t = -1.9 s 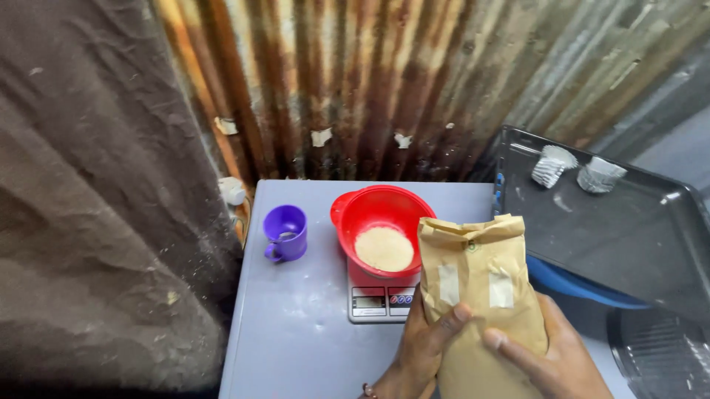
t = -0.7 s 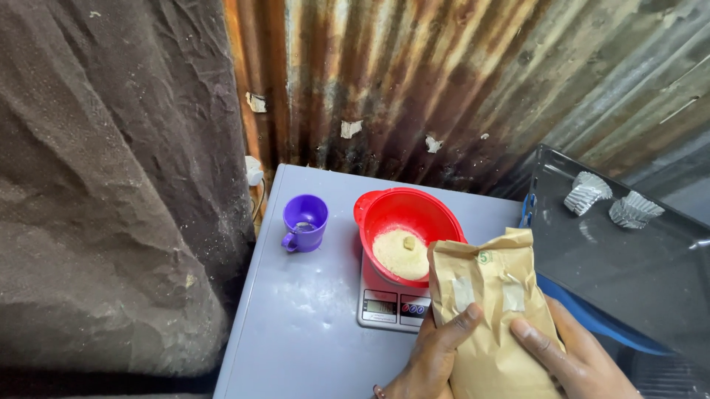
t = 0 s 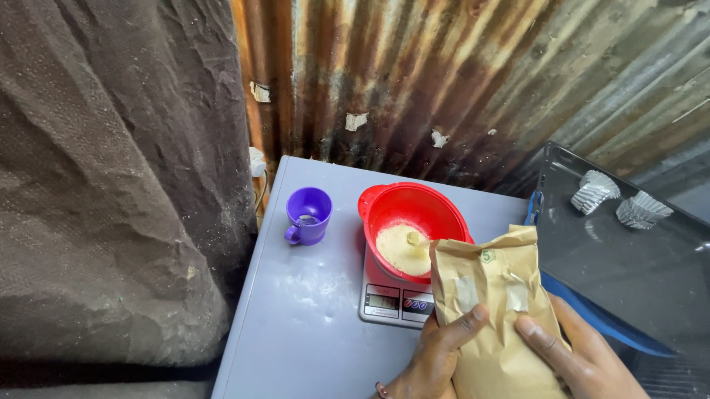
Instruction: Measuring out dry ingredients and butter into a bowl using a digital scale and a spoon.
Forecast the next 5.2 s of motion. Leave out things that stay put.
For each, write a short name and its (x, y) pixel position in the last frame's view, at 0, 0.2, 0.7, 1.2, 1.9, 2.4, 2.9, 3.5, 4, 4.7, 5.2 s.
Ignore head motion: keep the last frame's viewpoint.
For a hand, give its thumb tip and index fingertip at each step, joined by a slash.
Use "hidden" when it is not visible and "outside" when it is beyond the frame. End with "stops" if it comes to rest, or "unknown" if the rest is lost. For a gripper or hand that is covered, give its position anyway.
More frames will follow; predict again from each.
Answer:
left hand: (487, 305)/(488, 278) (488, 305)/(491, 282) (487, 310)/(497, 282) (475, 310)/(517, 299) (466, 310)/(499, 302) (478, 309)/(515, 301) (478, 313)/(492, 279) (478, 312)/(481, 275) (477, 312)/(481, 274) (484, 326)/(489, 273) (484, 331)/(483, 275)
right hand: (523, 318)/(502, 287) (525, 317)/(501, 285) (518, 321)/(502, 280) (515, 329)/(497, 287) (514, 322)/(496, 283) (520, 328)/(501, 290) (528, 326)/(508, 294) (538, 322)/(513, 302) (542, 323)/(516, 299) (538, 322)/(511, 293) (535, 325)/(508, 298)

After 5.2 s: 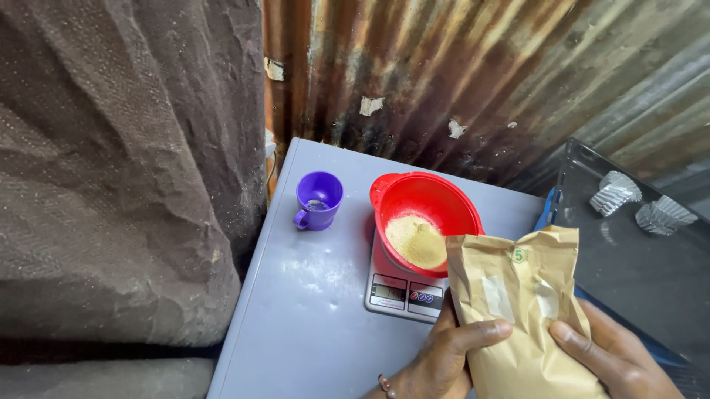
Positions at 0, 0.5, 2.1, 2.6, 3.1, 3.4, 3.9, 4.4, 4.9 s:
brown paper bag: (521, 317) (523, 319) outside outside (606, 393) stops
purple plastic mug: (318, 199) (318, 199) (318, 199) (318, 199) (318, 199) (318, 199) (326, 209) (336, 275) (319, 263)
metal spoon: hidden hidden (319, 206) (319, 206) (319, 206) (319, 206) (320, 216) (345, 293) (466, 261)
left hand: (508, 326)/(503, 269) (508, 326)/(504, 269) outside/(560, 359) outside/(633, 355) outside/(541, 312) (334, 249)/(306, 231) (317, 229)/(312, 239) (325, 308)/(317, 320) (312, 298)/(308, 303)
right hand: (554, 321)/(525, 293) (553, 322)/(528, 291) outside/(557, 374) outside/(672, 373) outside outside (447, 362)/(456, 335) (343, 310)/(335, 298) (481, 273)/(469, 262)

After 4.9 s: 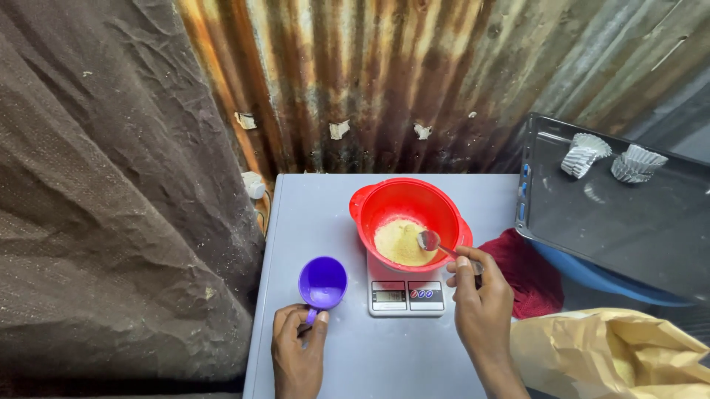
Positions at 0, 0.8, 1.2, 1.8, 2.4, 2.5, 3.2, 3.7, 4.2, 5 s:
metal spoon: (448, 252) (449, 246) (446, 233) (334, 287) stops
small yellowish lump: hidden hidden hidden hidden hidden hidden (410, 226) (409, 225) (435, 209) (701, 295)
right hand: (465, 260)/(455, 252) (470, 248)/(459, 244) (468, 250)/(457, 236) (407, 231)/(405, 236) (413, 226)/(408, 225) (412, 228)/(409, 226) (418, 231)/(408, 221) (418, 231)/(410, 224) (439, 209)/(434, 200) (704, 306)/(704, 278)

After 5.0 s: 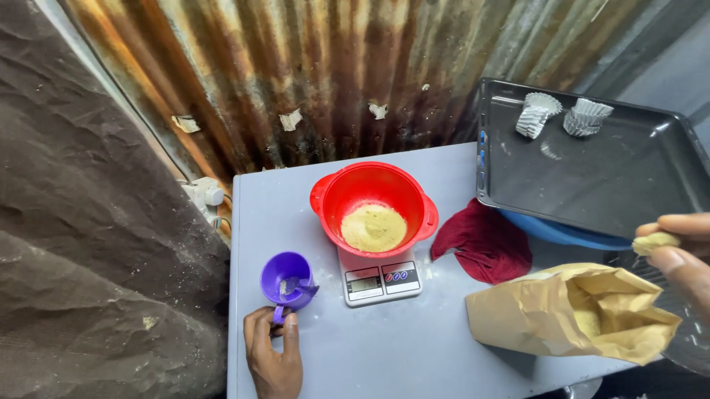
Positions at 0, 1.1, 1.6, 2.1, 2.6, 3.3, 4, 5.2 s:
metal spoon: (298, 287) (298, 287) (299, 285) (383, 233) (403, 230) (404, 220) (420, 225) (423, 224)
right hand: (658, 252)/(656, 224) (367, 312)/(367, 275) (308, 293)/(300, 276) (414, 249)/(406, 234) (426, 236)/(413, 230) (442, 237)/(432, 225) (455, 244)/(448, 231) (455, 243)/(446, 232)

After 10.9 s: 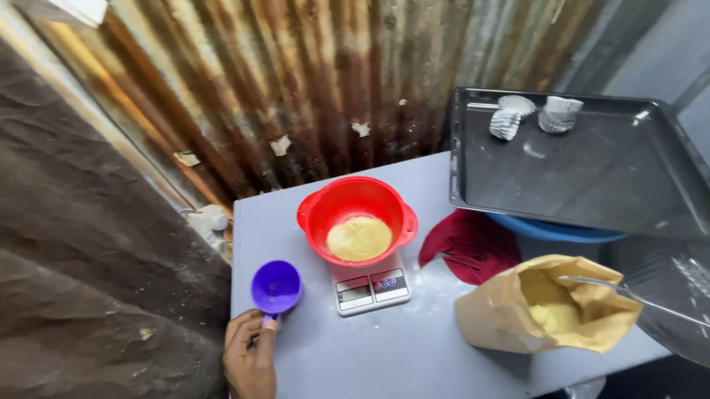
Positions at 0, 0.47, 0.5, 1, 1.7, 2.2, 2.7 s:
brown paper bag: (544, 306) (544, 306) (544, 306) (544, 306) (544, 306) (544, 297) (553, 266)
purple plastic mug: (276, 288) (301, 295) (305, 295) (351, 326) (263, 281) (347, 299) (434, 317)
metal spoon: (627, 293) (537, 307) (494, 314) (380, 337) (275, 269) (360, 291) (449, 314)
left hand: (269, 323)/(274, 324) (284, 333)/(288, 334) (287, 334)/(292, 335) (325, 356)/(329, 361) (255, 311)/(253, 309) unknown
right hand: (702, 305)/(666, 296) (639, 348)/(617, 307) (610, 343)/(591, 302) (416, 349)/(413, 332) (513, 352)/(534, 363) (503, 349)/(555, 335) (502, 313)/(572, 286)

